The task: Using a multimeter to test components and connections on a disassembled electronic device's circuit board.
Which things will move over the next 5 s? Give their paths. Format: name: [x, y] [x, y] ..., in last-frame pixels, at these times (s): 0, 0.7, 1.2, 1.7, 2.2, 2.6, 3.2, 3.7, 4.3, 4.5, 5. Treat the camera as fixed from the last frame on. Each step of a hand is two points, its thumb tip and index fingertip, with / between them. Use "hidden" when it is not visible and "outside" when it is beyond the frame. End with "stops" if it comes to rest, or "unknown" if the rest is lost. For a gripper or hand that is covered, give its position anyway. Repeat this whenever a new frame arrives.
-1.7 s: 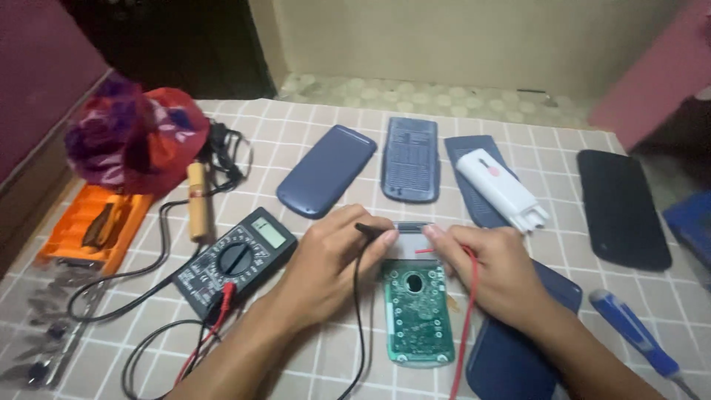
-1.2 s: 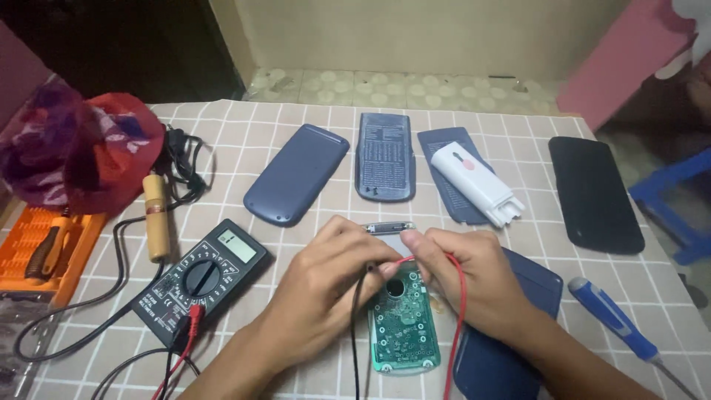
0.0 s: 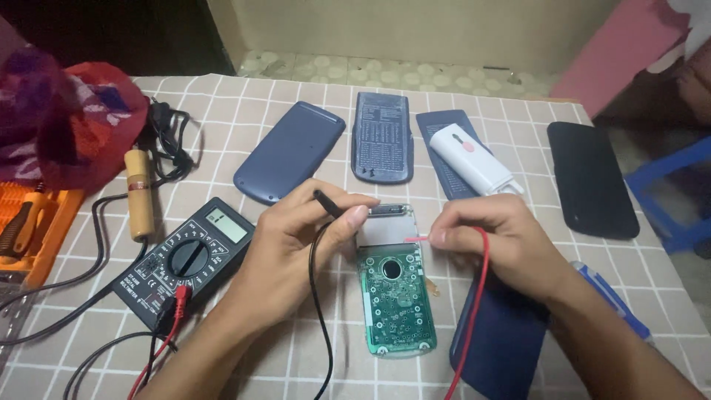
black multimeter probe: [332, 208] [347, 227] [372, 249] [377, 251] stops
red multimeter probe: [424, 239] [430, 253] [434, 245] [433, 245] [431, 246] [432, 245] [431, 248] [431, 248] [431, 249] stops
left hand: [359, 215]/[380, 201] [378, 246]/[384, 250] [396, 263]/[393, 253] [401, 265]/[400, 254] stops
right hand: [435, 237]/[438, 251] [445, 248]/[447, 260] [446, 240]/[446, 254] [442, 240]/[449, 254] [443, 241]/[448, 256] [442, 240]/[448, 254] [445, 245]/[449, 260] [445, 244]/[448, 257] [446, 246]/[447, 260] [445, 253]/[448, 261] [443, 252]/[447, 262]

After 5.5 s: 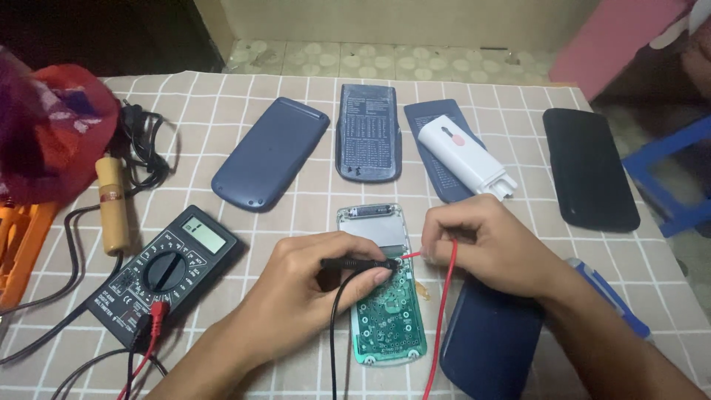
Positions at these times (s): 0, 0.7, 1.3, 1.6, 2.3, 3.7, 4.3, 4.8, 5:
black multimeter probe: [360, 264] [358, 262] [331, 244] [330, 242] [331, 245] [317, 243] [315, 242] [301, 235] [295, 230]
red multimeter probe: [418, 254] [421, 255] [416, 244] [413, 244] [405, 248] [426, 242] [409, 250] [402, 241] [401, 232]
left hand: [385, 278]/[385, 265] [386, 274]/[383, 261] [362, 252]/[359, 256] [362, 252]/[360, 254] [361, 253]/[359, 254] [349, 251]/[344, 256] [346, 251]/[341, 255] [329, 238]/[330, 242] [324, 234]/[321, 235]
right hand: [436, 251]/[438, 265] [436, 248]/[441, 264] [428, 242]/[433, 254] [427, 242]/[431, 255] [409, 250]/[416, 261] [441, 243]/[441, 256] [415, 252]/[419, 263] [410, 248]/[409, 254] [410, 242]/[408, 249]

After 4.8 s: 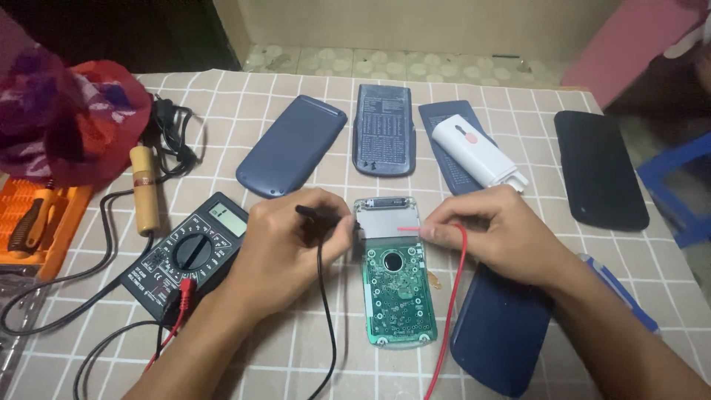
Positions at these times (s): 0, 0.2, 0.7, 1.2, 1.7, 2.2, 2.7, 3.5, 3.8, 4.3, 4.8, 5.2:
black multimeter probe: [323, 218] [318, 213] [329, 219] [330, 220] [326, 217] [354, 263] [356, 265] [356, 262] [356, 261] [354, 248] stops
red multimeter probe: [417, 229] [416, 221] [418, 223] [420, 226] [418, 230] [417, 288] [418, 292] [416, 291] [418, 289] [427, 280] [415, 270] [417, 273]
left hand: [349, 221]/[350, 225] [344, 218]/[341, 219] [354, 220]/[354, 224] [355, 222]/[355, 225] [354, 224]/[354, 229] [381, 289]/[385, 282] [383, 291]/[390, 283] [384, 288]/[390, 281] [381, 286]/[387, 281] [381, 268]/[381, 267] stops
right hand: [424, 236]/[423, 242] [424, 231]/[421, 238] [424, 227]/[429, 240] [428, 231]/[430, 241] [425, 236]/[430, 248] [422, 291]/[444, 296] [423, 293]/[442, 300] [423, 291]/[433, 299] [424, 291]/[436, 298] [435, 278]/[447, 288] [422, 273]/[429, 280] [421, 275]/[428, 282]

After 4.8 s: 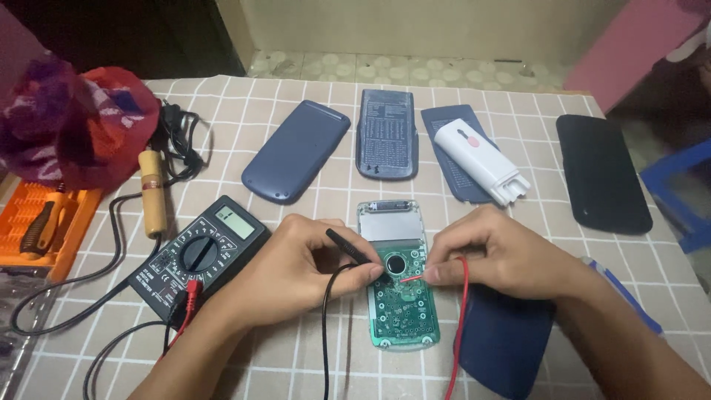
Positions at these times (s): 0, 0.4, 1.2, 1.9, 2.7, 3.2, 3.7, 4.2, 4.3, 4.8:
black multimeter probe: [354, 253] [357, 253] [354, 247] [355, 250] [358, 247] [352, 241] [348, 242] [335, 231] [338, 229] [342, 235]
red multimeter probe: [418, 277] [419, 281] [418, 272] [417, 274] [409, 252] [400, 251] [399, 248] [409, 237] [408, 239] [404, 267]
left hand: [380, 272]/[381, 270] [382, 270]/[382, 272] [379, 265]/[378, 268] [381, 266]/[380, 269] [391, 262]/[391, 266] [382, 252]/[379, 264] [378, 251]/[383, 266] [370, 244]/[380, 228] [372, 249]/[374, 236] [372, 259]/[369, 259]
right hand: [424, 280]/[431, 287] [423, 282]/[431, 289] [424, 274]/[431, 283] [425, 275]/[433, 284] [419, 257]/[413, 269] [402, 264]/[403, 270] [399, 257]/[396, 258] [416, 245]/[399, 233] [416, 248]/[402, 231] [409, 274]/[409, 270]

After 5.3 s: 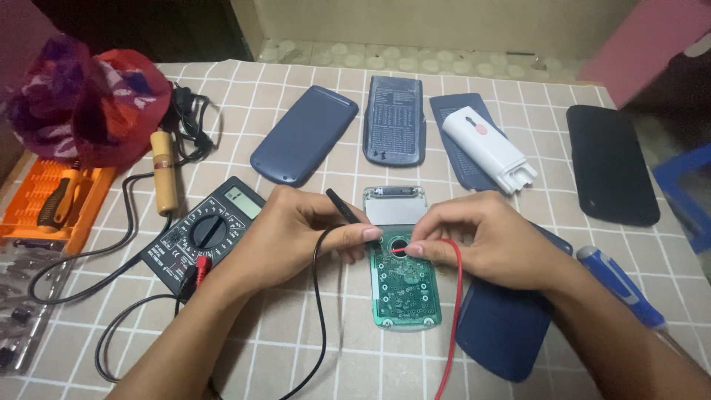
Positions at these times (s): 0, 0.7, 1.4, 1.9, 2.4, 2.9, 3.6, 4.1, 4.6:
black multimeter probe: [348, 214] [350, 216] [351, 220] [351, 219] [357, 227] stops
red multimeter probe: [407, 250] [406, 252] [405, 257] [407, 262] stops
left hand: [376, 236]/[375, 240] [375, 237]/[375, 240] [378, 240]/[374, 247] [381, 240]/[366, 257] [382, 253]/[376, 257] stops
right hand: [408, 257]/[410, 255] [409, 259]/[413, 256] [407, 263]/[409, 261] [408, 269]/[410, 267] [413, 271]/[414, 269] stops

